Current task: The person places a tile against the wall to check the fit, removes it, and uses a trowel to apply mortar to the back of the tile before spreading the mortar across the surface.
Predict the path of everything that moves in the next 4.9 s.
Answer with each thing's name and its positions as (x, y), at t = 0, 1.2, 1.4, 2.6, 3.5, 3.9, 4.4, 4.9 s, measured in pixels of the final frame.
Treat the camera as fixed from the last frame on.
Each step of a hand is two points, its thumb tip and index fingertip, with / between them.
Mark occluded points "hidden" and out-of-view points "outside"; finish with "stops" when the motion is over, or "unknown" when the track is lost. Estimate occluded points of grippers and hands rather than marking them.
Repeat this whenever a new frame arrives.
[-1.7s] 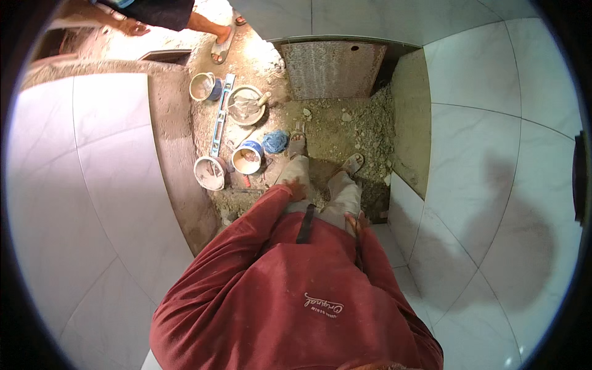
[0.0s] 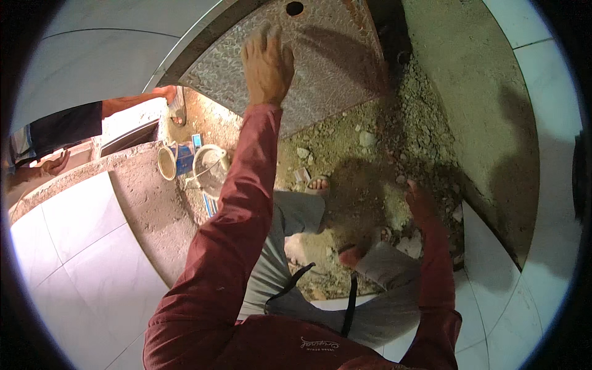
large white marble-look tile with a round hole: (298, 70) (300, 67) (302, 66) (307, 92) (325, 101) (346, 106) (376, 122) (364, 109)
left hand: (288, 47)/(279, 26) (267, 13)/(242, 9) (269, 15)/(245, 13) (275, 130)/(271, 134) (319, 111)/(315, 115) (333, 115)/(328, 118) (336, 111)/(332, 114) (243, 98)/(253, 94)
right hand: (406, 196)/(411, 184) (380, 114)/(379, 104) (375, 111)/(373, 101) (345, 94)/(340, 122) (389, 105)/(370, 117) (449, 82)/(423, 87) (464, 115)/(456, 119) (494, 142)/(479, 131)

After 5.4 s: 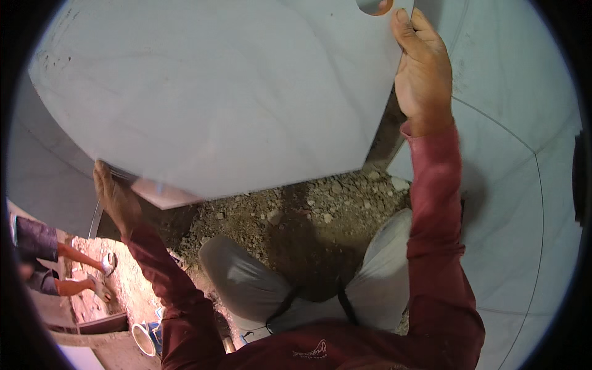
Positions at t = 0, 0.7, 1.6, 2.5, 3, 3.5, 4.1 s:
large white marble-look tile with a round hole: (236, 100) (345, 119) (331, 128) (322, 129) (331, 128) (329, 126) (331, 118)
left hand: (101, 168)/(108, 155) (208, 112)/(214, 111) (241, 110)/(242, 107) (244, 98)/(245, 104) (247, 102)/(249, 106) (259, 113)/(254, 116) (262, 107)/(259, 112)
right hand: (402, 14)/(380, 12) (443, 133)/(432, 144) (406, 140)/(402, 142) (380, 176)/(380, 178) (360, 177)/(344, 180) (364, 176)/(344, 178) (363, 171)/(347, 176)

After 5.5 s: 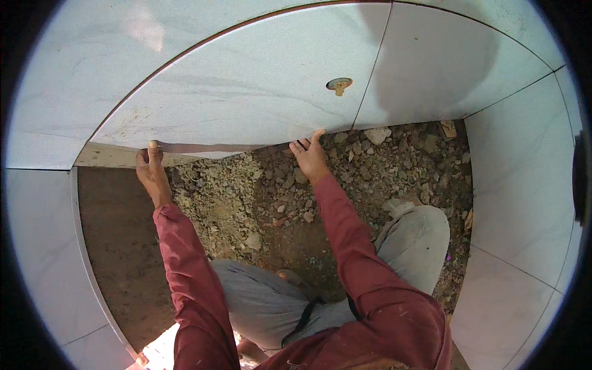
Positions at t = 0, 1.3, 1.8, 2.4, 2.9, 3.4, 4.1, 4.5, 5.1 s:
large white marble-look tile with a round hole: (250, 92) (244, 92) (236, 87) (234, 86) (243, 89) (243, 85) (232, 87) stops
right hand: (323, 132)/(309, 137) (318, 131)/(309, 137) (314, 130)/(302, 134) (310, 133)/(307, 131) (322, 134)/(307, 139) stops

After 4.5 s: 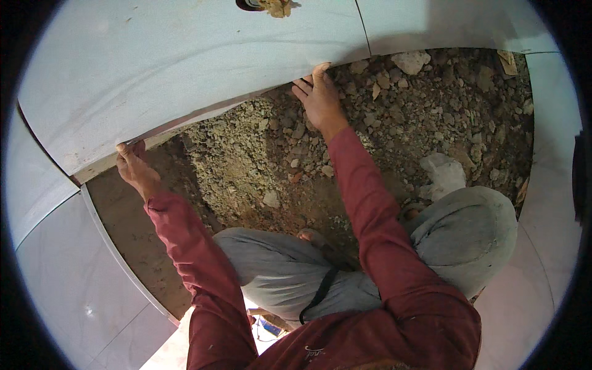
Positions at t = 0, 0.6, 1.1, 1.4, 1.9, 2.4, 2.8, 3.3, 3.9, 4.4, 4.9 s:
large white marble-look tile with a round hole: (185, 44) (190, 45) (189, 40) (195, 38) (209, 37) (214, 34) (213, 34) (211, 39) (200, 59) (202, 53) (217, 38)
left hand: (117, 145)/(129, 143) (119, 146)/(129, 141) (118, 146)/(127, 143) (120, 144)/(128, 142) (124, 140)/(134, 137) (124, 140)/(134, 138) (125, 141)/(134, 139) (128, 141)/(137, 139) (121, 133)/(138, 133) (125, 130)/(135, 130) (121, 142)/(134, 136)
right hand: (328, 65)/(315, 70) (329, 64)/(320, 66) (329, 64)/(319, 67) (330, 65)/(319, 66) (336, 66)/(322, 67) (333, 64)/(322, 65) (333, 65)/(322, 66) (336, 65)/(326, 65) (342, 53)/(333, 63) (340, 55)/(321, 53) (333, 59)/(327, 64)

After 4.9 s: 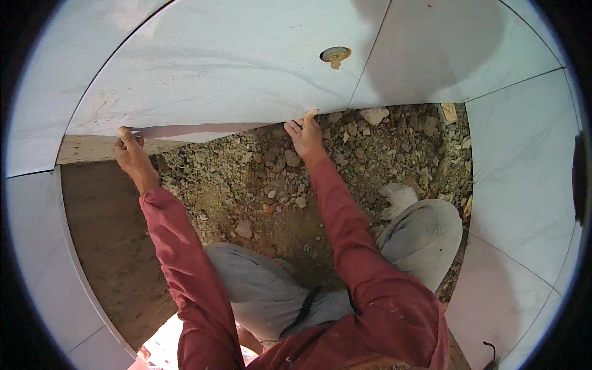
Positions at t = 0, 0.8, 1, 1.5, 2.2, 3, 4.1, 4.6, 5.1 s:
large white marble-look tile with a round hole: (236, 69) (228, 78) (230, 74) (222, 81) (226, 81) (229, 66) stops
left hand: (120, 131)/(128, 134) (139, 121)/(132, 131) (136, 120)/(133, 132) (136, 122)/(134, 132) (136, 109)/(137, 130) (121, 126)/(131, 131) stops

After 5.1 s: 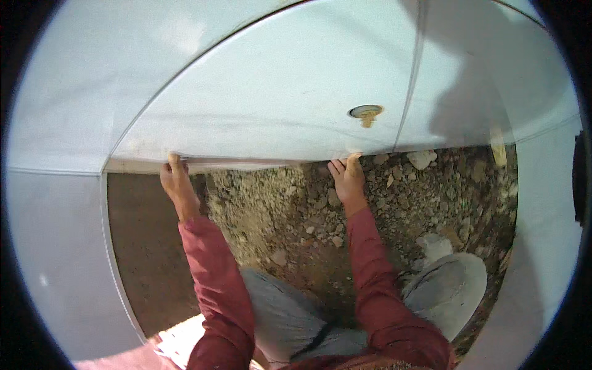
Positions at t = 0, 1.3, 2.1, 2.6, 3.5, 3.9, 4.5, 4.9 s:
large white marble-look tile with a round hole: (273, 97) (283, 108) (282, 108) (281, 107) (277, 110) (277, 114) (274, 126) (258, 193)
left hand: (171, 153)/(180, 159) (197, 137)/(193, 153) (194, 140)/(192, 152) (160, 147)/(179, 151) (125, 149)/(137, 146) (115, 159)/(132, 152) (106, 200)/(118, 174) (112, 241)/(122, 228)
right hand: (361, 152)/(349, 153) (375, 143)/(354, 141) (371, 144)/(360, 141) (365, 146)/(358, 140) (395, 146)/(379, 145) (391, 147)/(380, 146) (389, 151)/(376, 144) (370, 175)/(353, 169)

